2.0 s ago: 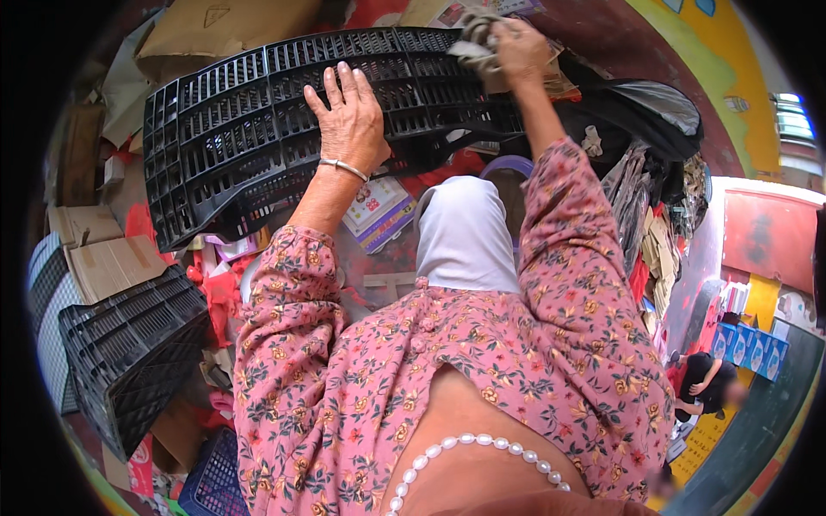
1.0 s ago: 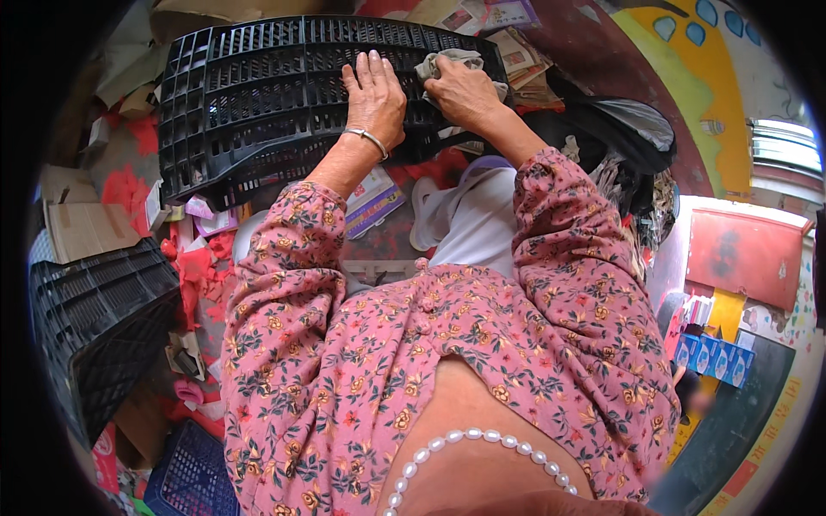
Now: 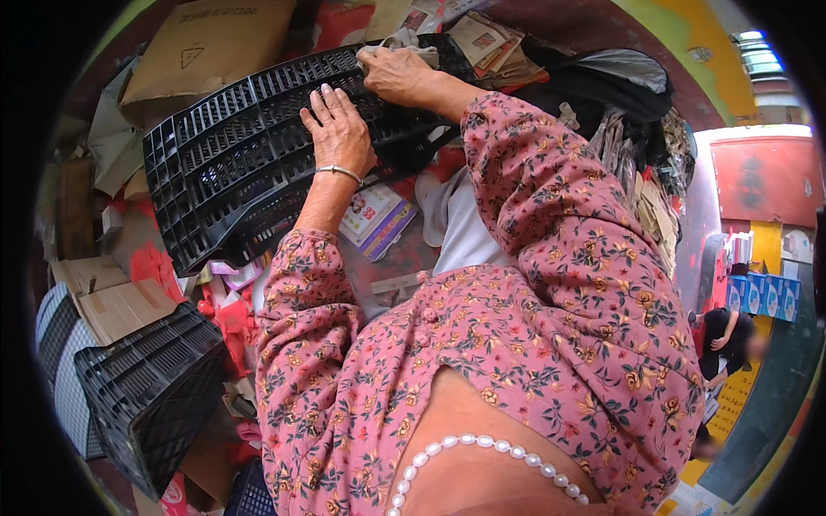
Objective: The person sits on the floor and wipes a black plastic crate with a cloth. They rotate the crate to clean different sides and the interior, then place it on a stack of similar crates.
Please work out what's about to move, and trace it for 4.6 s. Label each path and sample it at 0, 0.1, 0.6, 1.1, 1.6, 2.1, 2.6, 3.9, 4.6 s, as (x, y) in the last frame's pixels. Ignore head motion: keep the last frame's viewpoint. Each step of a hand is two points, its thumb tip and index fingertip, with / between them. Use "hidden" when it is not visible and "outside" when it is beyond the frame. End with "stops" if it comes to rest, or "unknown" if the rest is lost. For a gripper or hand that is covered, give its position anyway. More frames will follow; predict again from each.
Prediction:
black plastic crate: (297, 142) (295, 136) (315, 133) (299, 135) (272, 146) (240, 172) (252, 169) (263, 177) (255, 184)
grey-beige cloth: (403, 54) (401, 46) (478, 52) (460, 92) (391, 98) (358, 123) (363, 103) (360, 107) (348, 139)
left hand: (355, 131)/(337, 90) (350, 127)/(333, 87) (326, 125)/(326, 80) (242, 143)/(243, 97) (198, 184)/(198, 137) (182, 226)/(174, 183) (195, 227)/(181, 188) (258, 158)/(239, 133) (217, 162)/(206, 135)
right hand: (374, 81)/(378, 76) (368, 76)/(372, 74) (497, 43)/(501, 35) (482, 74)/(485, 69) (398, 71)/(392, 64) (371, 93)/(367, 89) (371, 79)/(367, 74) (358, 77)/(351, 73) (346, 120)/(336, 113)

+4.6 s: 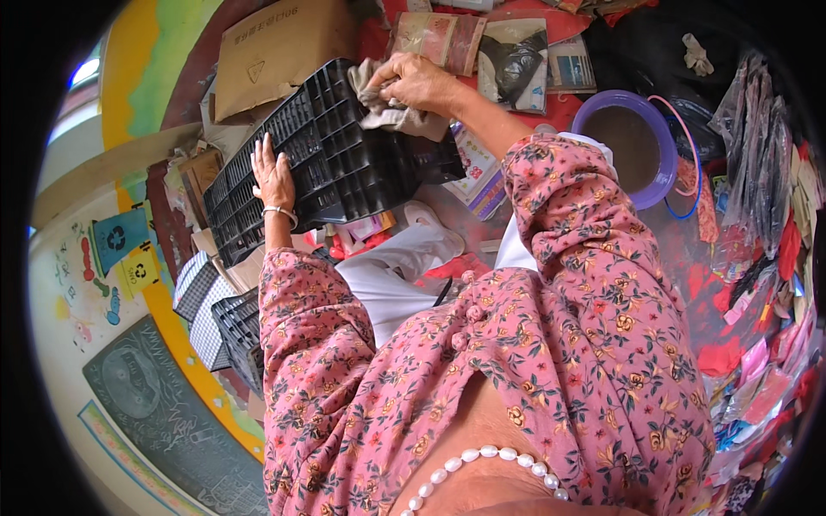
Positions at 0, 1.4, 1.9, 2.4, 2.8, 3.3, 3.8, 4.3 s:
black plastic crate: (329, 161) (322, 154) (336, 153) (298, 162) (303, 186) (301, 200) (269, 185) (280, 205)
grey-beige cloth: (394, 106) (391, 36) (412, 29) (420, 53) (427, 115) (412, 115) (416, 98) (299, 196)
left hand: (283, 152)/(266, 132) (301, 139)/(288, 121) (345, 110)/(330, 89) (288, 138)/(276, 121) (283, 145)/(272, 132) (302, 234)/(322, 221) (299, 186)/(295, 150) (290, 162)/(301, 153)
right hand: (382, 87)/(370, 82) (379, 25)/(373, 21) (421, 46)/(421, 42) (415, 11)/(410, 18) (365, 85)/(389, 88) (354, 86)/(375, 87) (370, 57)/(381, 66) (293, 182)/(296, 163)

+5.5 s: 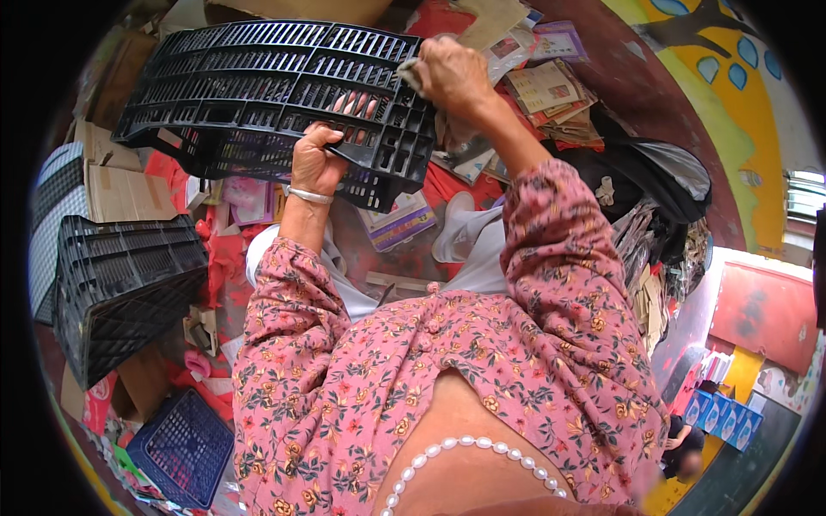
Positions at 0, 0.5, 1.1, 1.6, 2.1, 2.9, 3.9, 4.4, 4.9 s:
black plastic crate: (281, 103) (294, 104) (282, 105) (277, 110) (301, 115) (327, 105) (294, 98) stops
grey-beige cloth: (413, 77) (515, 76) (419, 45) (393, 83) (314, 71) (382, 93) (361, 99) (364, 87) (369, 88)
left hand: (339, 136)/(354, 95) (327, 132)/(347, 95) (332, 129)/(346, 98) (338, 129)/(329, 125) (340, 130)/(341, 97) (325, 134)/(326, 100) (335, 137)/(339, 102) (339, 141)/(339, 108) (350, 142)/(352, 108)
right hand: (418, 63)/(433, 61) (569, 25)/(569, 25) outside outside outside (474, 119)/(462, 112) (471, 120)/(461, 113) (459, 62)/(468, 57) (463, 62)/(461, 55)

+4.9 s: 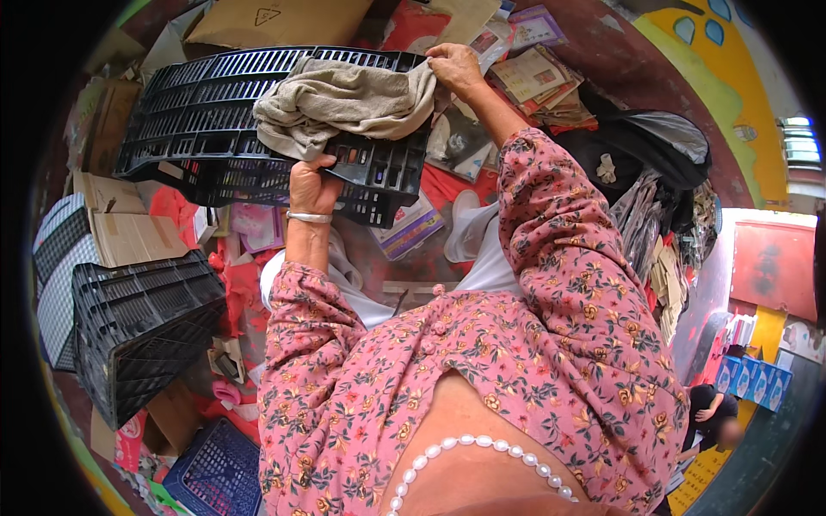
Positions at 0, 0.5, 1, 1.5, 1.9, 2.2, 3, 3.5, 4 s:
right hand: (426, 63)/(424, 57) (427, 76)/(420, 62) (436, 78)/(435, 74) (423, 161)/(416, 152) (424, 45)/(432, 42) (419, 67)/(420, 50) (423, 61)/(418, 49) (423, 77)/(417, 68) (419, 75)/(429, 70)

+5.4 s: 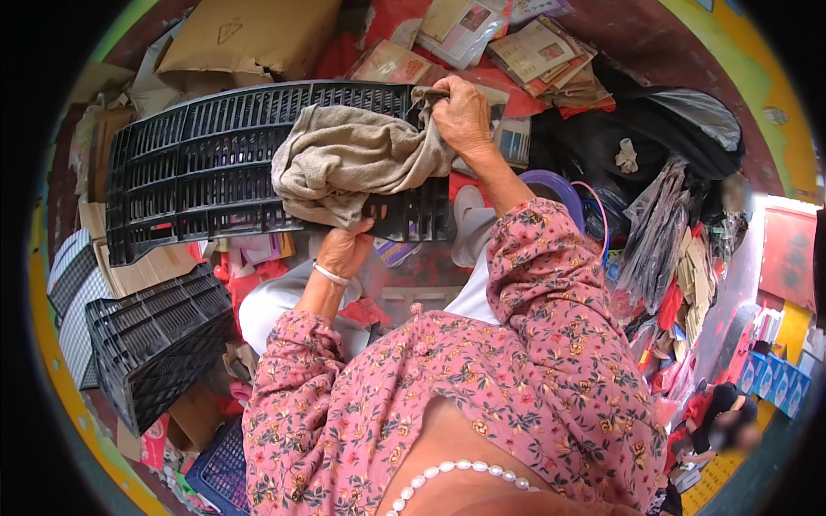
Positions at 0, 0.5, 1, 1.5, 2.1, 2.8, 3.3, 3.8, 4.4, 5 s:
black plastic crate: (274, 165) (274, 161) (269, 160) (262, 163) (264, 158) (261, 160) (260, 160) (257, 160) (246, 160) (231, 180)
grey-beige cloth: (355, 157) (363, 152) (367, 150) (367, 156) (358, 144) (374, 143) (362, 138) (365, 140) (302, 145) (288, 120)
left hand: (373, 222)/(361, 189) (374, 212)/(366, 184) (377, 212)/(368, 183) (371, 215)/(364, 184) (365, 207)/(354, 175) (363, 205)/(353, 174) (360, 202)/(352, 171) (368, 205)/(362, 174) (317, 186)/(316, 163) (293, 169)/(298, 141)
right hand: (442, 100)/(439, 90) (438, 118)/(444, 112) (442, 89)/(438, 76) (432, 106)/(433, 103) (428, 85)/(441, 80) (494, 75)/(482, 70) (440, 69)/(451, 48) (437, 97)/(437, 90) (374, 158)/(375, 147) (345, 90)/(364, 89)

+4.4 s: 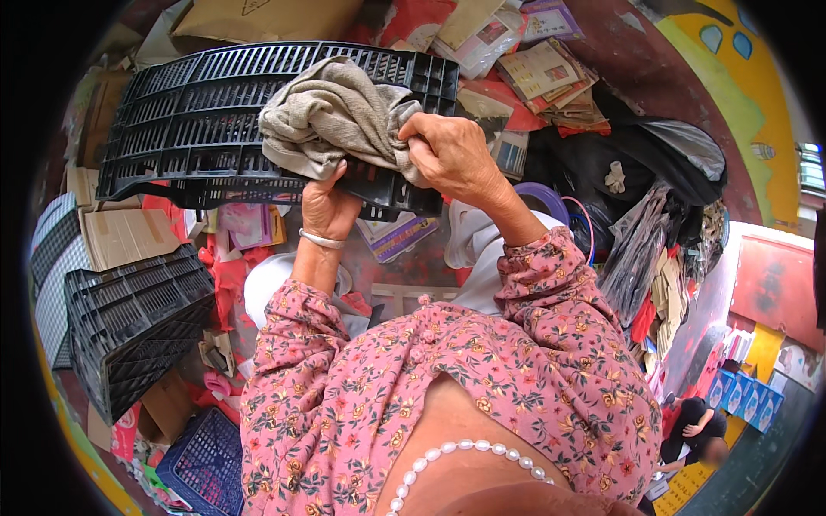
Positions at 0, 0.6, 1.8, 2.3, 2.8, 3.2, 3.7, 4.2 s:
black plastic crate: (274, 126) (253, 145) (244, 151) (248, 144) (245, 142) (246, 142) (252, 143) (255, 141)
grey-beige cloth: (342, 119) (323, 96) (328, 88) (340, 109) (318, 129) (306, 113) (322, 104) (339, 78)
left hand: (342, 164)/(342, 143) (322, 143)/(329, 119) (281, 130)/(310, 106) (267, 139)/(307, 114) (268, 147)/(311, 112) (270, 151)/(310, 129) (276, 148)/(327, 122) (284, 148)/(329, 123)
right hand: (411, 143)/(411, 134) (387, 77)/(403, 81) (356, 75)/(368, 72) (409, 103)/(428, 98) (335, 180)/(351, 162) (351, 103)/(349, 86) (359, 126)/(360, 117) (392, 36)/(394, 29)

